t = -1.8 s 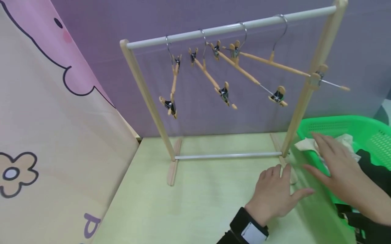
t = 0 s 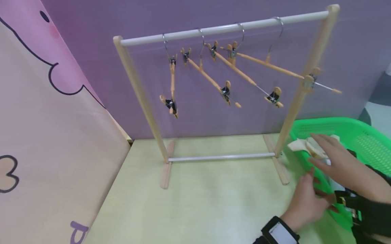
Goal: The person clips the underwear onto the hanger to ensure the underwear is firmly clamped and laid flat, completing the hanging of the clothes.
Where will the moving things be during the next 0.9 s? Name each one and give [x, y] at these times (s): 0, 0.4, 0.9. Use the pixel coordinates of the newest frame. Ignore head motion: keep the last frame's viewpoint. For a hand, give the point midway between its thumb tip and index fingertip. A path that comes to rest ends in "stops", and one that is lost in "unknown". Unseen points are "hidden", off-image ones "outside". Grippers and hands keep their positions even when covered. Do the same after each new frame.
cream boxer underwear: [312, 146] [304, 144] [304, 143]
right hand: [310, 144] [300, 141] [299, 145]

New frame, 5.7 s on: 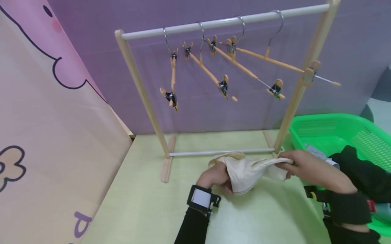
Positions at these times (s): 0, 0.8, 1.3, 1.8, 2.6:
cream boxer underwear: [246, 171] [270, 169] [263, 165] [257, 162] [257, 188]
left hand: [236, 176] [240, 162] [227, 151] [223, 150] [203, 166]
right hand: [274, 165] [272, 150] [268, 155] [276, 148] [302, 166]

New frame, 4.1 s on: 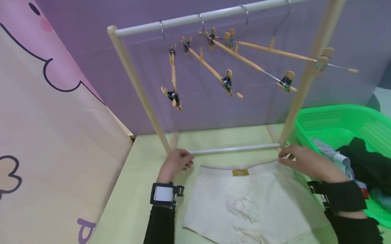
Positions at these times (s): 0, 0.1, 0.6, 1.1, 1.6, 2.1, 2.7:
left hand: [194, 158] [188, 154] [155, 122] [158, 120] [163, 123] stops
right hand: [278, 161] [277, 162] [278, 160] [280, 154] [296, 135] [341, 76] [325, 58]

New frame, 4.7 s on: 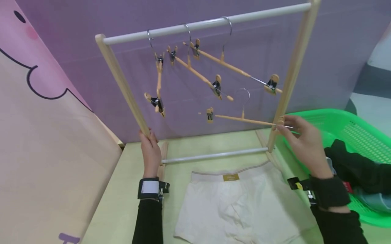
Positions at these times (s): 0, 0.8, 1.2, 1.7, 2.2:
wooden clip hanger: [243, 120] [224, 151] [224, 155] [226, 158] [227, 159]
left hand: [153, 130] [153, 130] [153, 130] [152, 133] [157, 153]
right hand: [279, 123] [255, 142] [254, 146] [254, 152] [254, 155]

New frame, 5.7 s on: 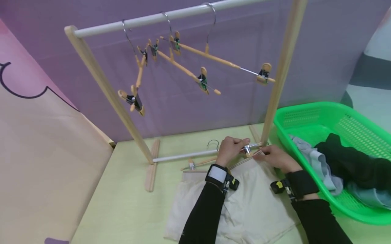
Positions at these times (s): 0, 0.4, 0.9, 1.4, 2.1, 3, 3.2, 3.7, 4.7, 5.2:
cream boxer underwear: [235, 201] [236, 200] [238, 199] [236, 199] [233, 200] [233, 201] [231, 201] [229, 209] [232, 204] [231, 203]
wooden clip hanger: [211, 162] [210, 161] [212, 161] [223, 157] [222, 159] [221, 160] [221, 160] [225, 160] [234, 157] [232, 156]
left hand: [249, 145] [249, 145] [252, 144] [222, 145] [185, 170] [186, 178] [187, 178] [189, 178] [196, 170] [195, 168]
right hand: [254, 154] [255, 152] [257, 150] [258, 151] [260, 149] [226, 150] [204, 158] [195, 164] [193, 158] [193, 156]

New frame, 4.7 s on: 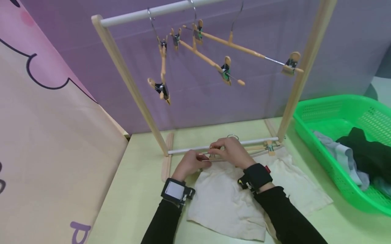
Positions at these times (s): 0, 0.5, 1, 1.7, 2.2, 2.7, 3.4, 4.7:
wooden clip hanger: [252, 151] [250, 149] [250, 152] [227, 152] [238, 153] [238, 154] [239, 155] [241, 154]
left hand: [211, 163] [211, 161] [208, 158] [209, 154] [207, 157] [207, 161] [207, 161] [151, 125]
right hand: [209, 152] [210, 149] [209, 150] [222, 139] [272, 144] [272, 147] [266, 149] [267, 153]

